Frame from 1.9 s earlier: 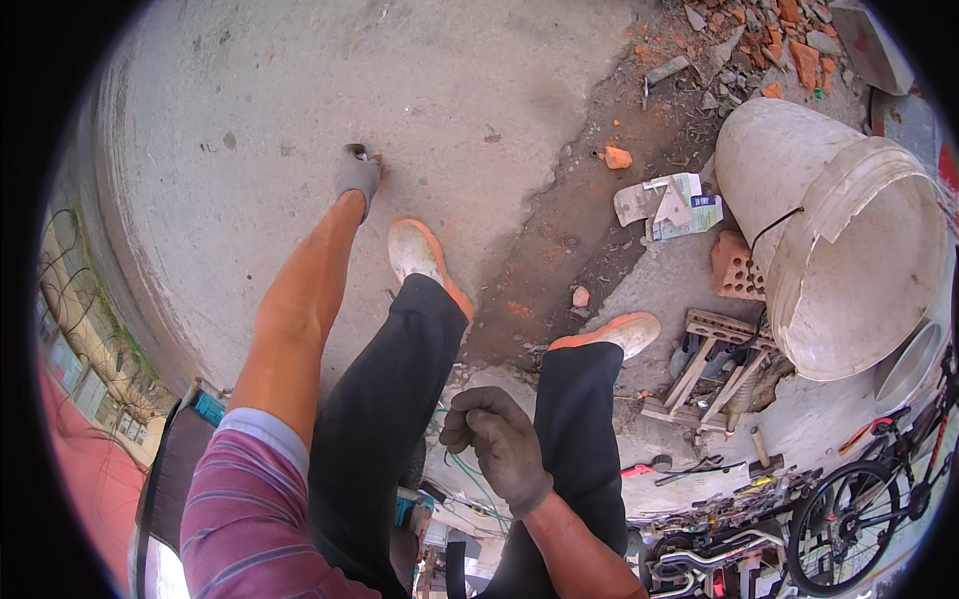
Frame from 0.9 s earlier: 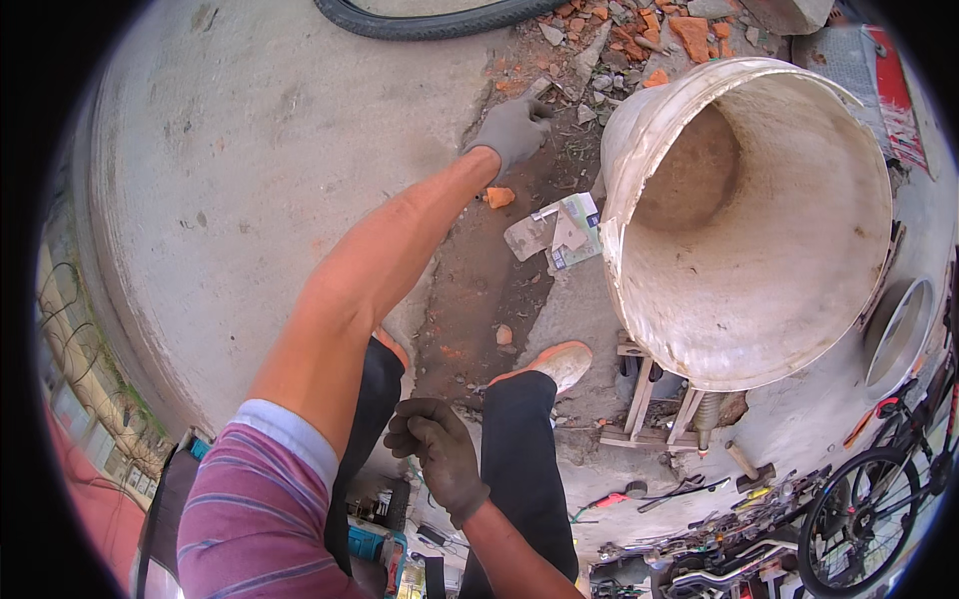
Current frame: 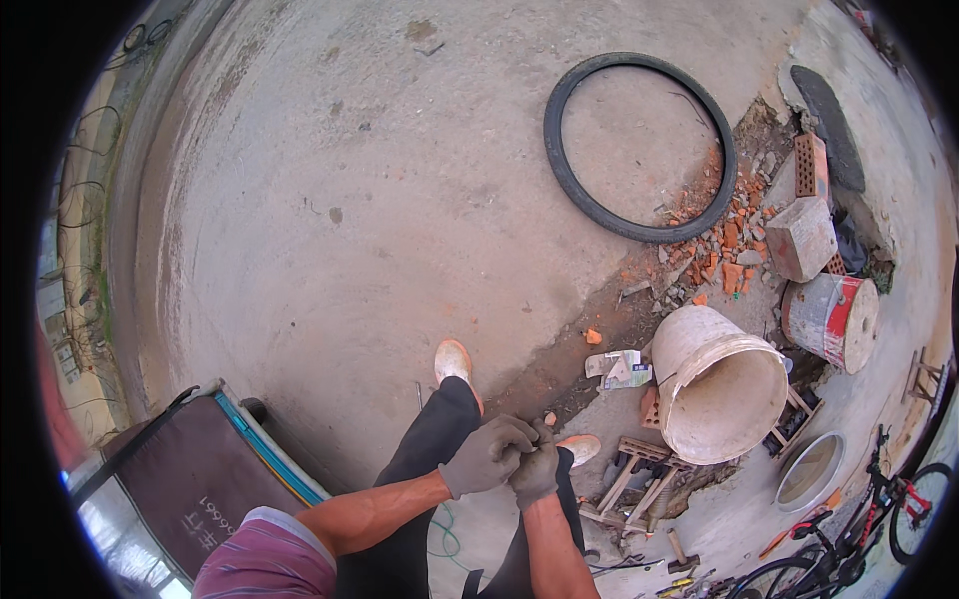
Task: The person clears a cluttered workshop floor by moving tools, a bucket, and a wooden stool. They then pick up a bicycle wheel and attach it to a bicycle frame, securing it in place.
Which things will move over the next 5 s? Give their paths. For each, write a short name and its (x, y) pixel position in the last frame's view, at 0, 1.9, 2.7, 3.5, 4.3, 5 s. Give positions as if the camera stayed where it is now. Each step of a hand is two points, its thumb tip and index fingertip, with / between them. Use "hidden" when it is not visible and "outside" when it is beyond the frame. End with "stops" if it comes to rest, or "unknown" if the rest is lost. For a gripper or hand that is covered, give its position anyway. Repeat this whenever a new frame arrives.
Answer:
handful of small metal parts and wire scraps: hidden (293, 245) (310, 245) hidden (337, 209) (344, 209)
left hand: (519, 450)/(527, 445) (313, 220)/(312, 219) (318, 208)/(317, 208) (318, 198)/(323, 191) (356, 181)/(355, 182) (326, 209)/(332, 207)
right hand: (539, 425)/(519, 416) (301, 233)/(291, 252) (312, 233)/(307, 256) (354, 193)/(340, 205) (352, 194)/(340, 205) (361, 187)/(347, 199)

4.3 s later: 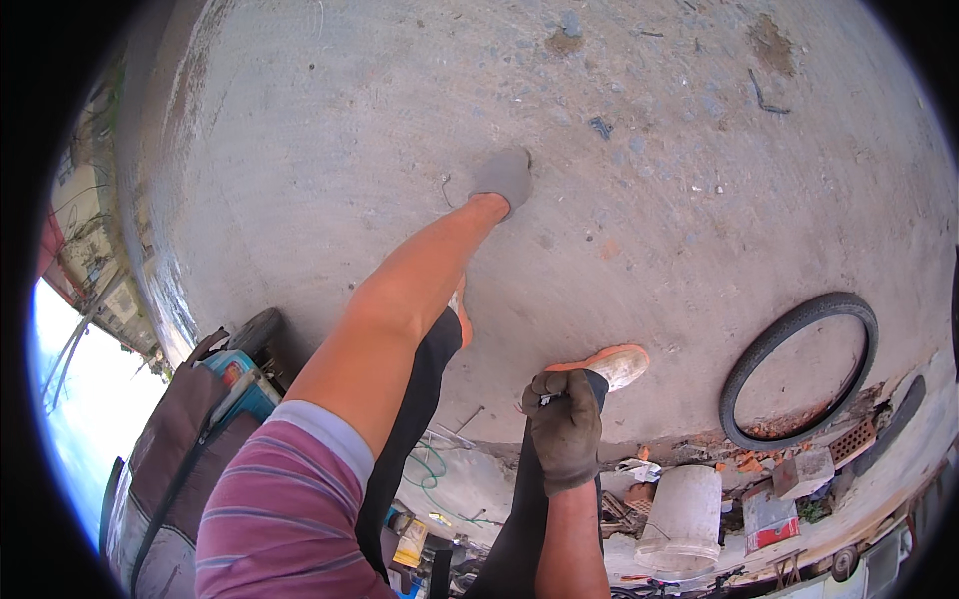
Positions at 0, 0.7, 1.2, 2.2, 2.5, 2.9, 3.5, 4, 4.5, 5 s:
handful of small metal parts and wire scraps: (542, 400) (548, 388) (543, 389) (518, 380) (456, 347) (373, 299) (240, 212) (233, 185) (228, 157) hidden
left hand: (526, 170)/(520, 163) (504, 328)/(512, 315) (451, 179)/(442, 178) (402, 300)/(409, 297) (370, 292)/(364, 290) (389, 296)/(387, 296) (204, 205)/(214, 196) (339, 78)/(334, 77) (263, 95)/(262, 90) (136, 120)/(164, 101)
right hand: (571, 378)/(548, 391) (585, 361)/(557, 372) (571, 364)/(551, 378) (534, 334)/(523, 369) (515, 343)/(508, 371) (438, 342)/(426, 365) (255, 155)/(243, 198) (205, 133)/(190, 154) (257, 117)/(236, 140) (212, 150)/(167, 241)

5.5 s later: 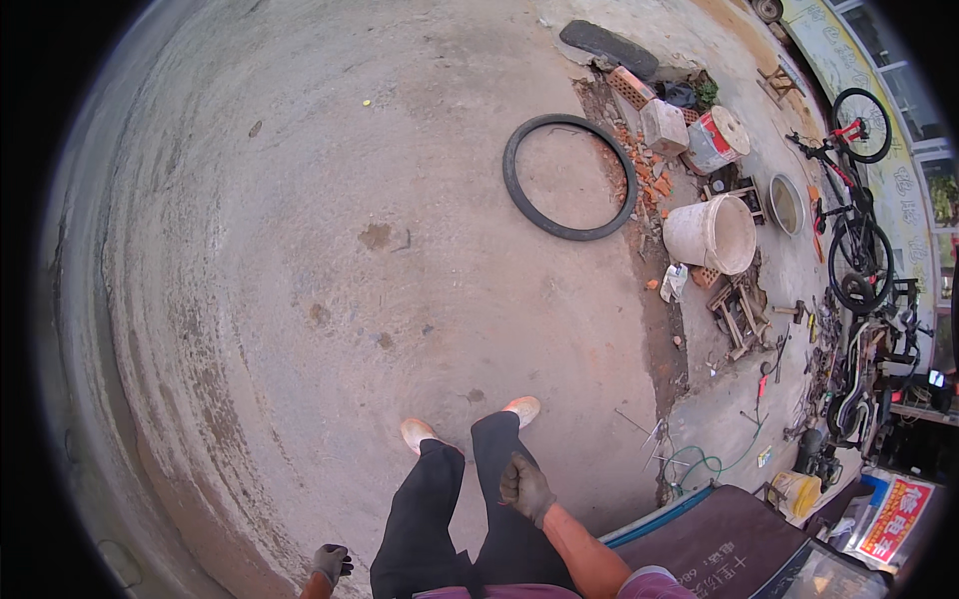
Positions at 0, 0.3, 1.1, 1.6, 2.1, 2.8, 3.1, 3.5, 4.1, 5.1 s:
left hand: (344, 549)/(344, 548) (346, 503)/(345, 502) (391, 362)/(387, 362) (472, 270)/(464, 269) (574, 314)/(560, 310) (682, 241)/(670, 238) (708, 246)/(695, 242) (736, 284)/(723, 280) (747, 298)/(735, 295) (778, 304)/(771, 303)
right hand: (514, 453)/(516, 475) (570, 453)/(570, 474) (544, 555)/(536, 567) (557, 538)/(547, 546) (633, 531)/(624, 538) (646, 512)/(643, 517) (658, 504)/(656, 508) (710, 494)/(708, 499) (780, 462)/(779, 464) (829, 369)/(829, 374)

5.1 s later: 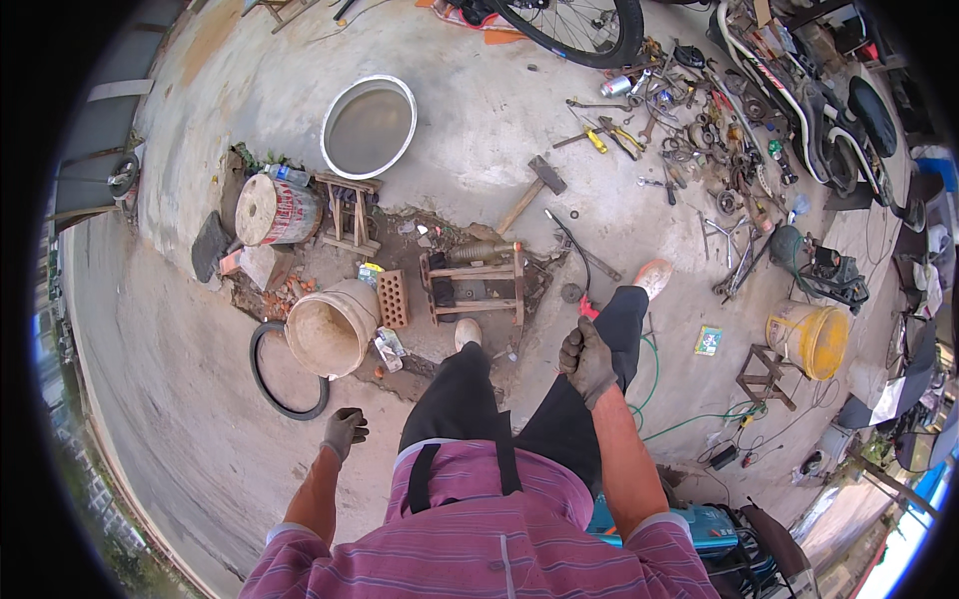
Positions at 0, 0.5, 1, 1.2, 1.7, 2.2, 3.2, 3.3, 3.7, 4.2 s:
handful of small metal parts and wire scraps: hidden hidden hidden hidden (628, 256) (644, 247) (645, 242) (645, 242) (642, 250) (637, 259)
left hand: (359, 413)/(360, 412) (500, 300)/(499, 300) (569, 224)/(557, 217) (562, 223)/(554, 215) (591, 241)/(596, 232) (604, 219)/(611, 226) (621, 230)/(625, 229) (620, 231)/(624, 230) (618, 240)/(619, 240) (589, 287)/(586, 294)
right hand: (584, 317)/(579, 340) (585, 268)/(583, 287) (605, 252)/(598, 270) (611, 250)/(604, 266) (639, 244)/(622, 244) (666, 244)/(644, 235) (672, 243)/(648, 230) (672, 243)/(648, 231) (654, 244)/(641, 248) (651, 248)/(636, 247)

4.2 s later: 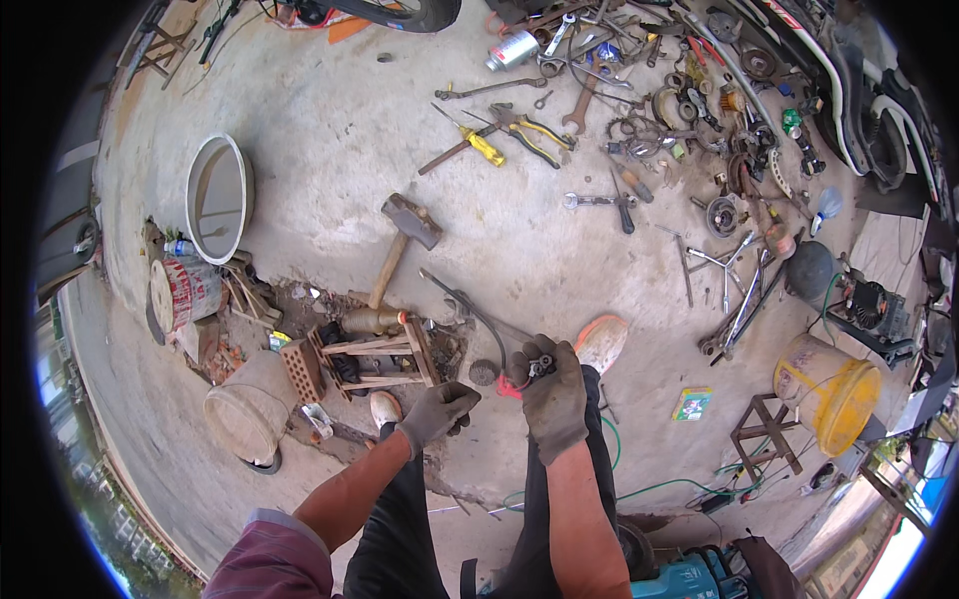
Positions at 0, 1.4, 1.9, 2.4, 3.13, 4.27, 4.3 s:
wooden folding stool: (378, 359) (378, 359) (378, 359) (375, 355) (328, 391) (325, 501) (324, 499)
left hand: (476, 398)/(477, 402) (430, 395)/(433, 387) (419, 407)/(418, 385) (434, 371)/(418, 368) (343, 403)/(345, 405) (330, 508)/(332, 521) (328, 506)/(331, 520)
right hand: (566, 345)/(540, 342) (553, 309)/(533, 307) (473, 361)/(465, 383) (454, 391)/(448, 378) (425, 394)/(421, 384) stops

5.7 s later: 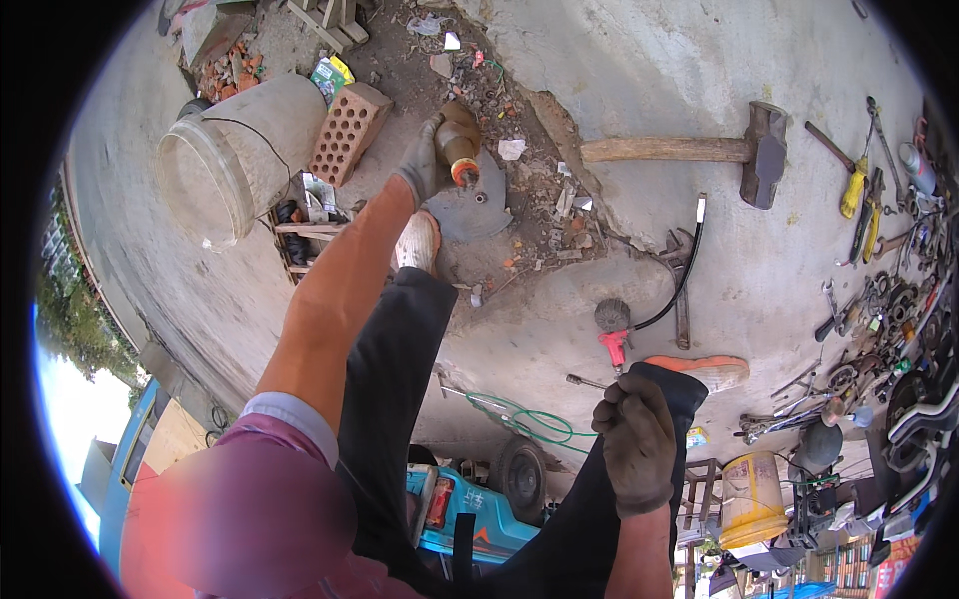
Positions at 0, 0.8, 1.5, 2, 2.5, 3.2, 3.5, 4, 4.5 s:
brownish plastic bottle with orange cap: (458, 139) (449, 99) (449, 99) (449, 99) (449, 99) (449, 99) (449, 99) (449, 99) hidden
flat gray disc: (472, 202) (472, 202) (423, 164) (427, 161) (427, 161) (427, 161) (427, 161) (427, 161) hidden
red tire inflator with gauge and hose: (613, 334) (613, 334) (613, 334) (623, 337) (602, 365) (573, 374) (573, 374) hidden hidden
left hand: (439, 113)/(462, 127) (457, 143)/(442, 131) (374, 157)/(361, 145) (607, 316)/(607, 285) (568, 348)/(568, 328) (308, 333)/(312, 324) (269, 354)/(279, 350) (132, 254)/(148, 246) unknown
right hand: (635, 403)/(626, 380) (630, 413)/(621, 393) (604, 424)/(597, 401) (590, 431)/(578, 409) (619, 441)/(614, 413) (588, 451)/(583, 434) outside/(731, 592) unknown

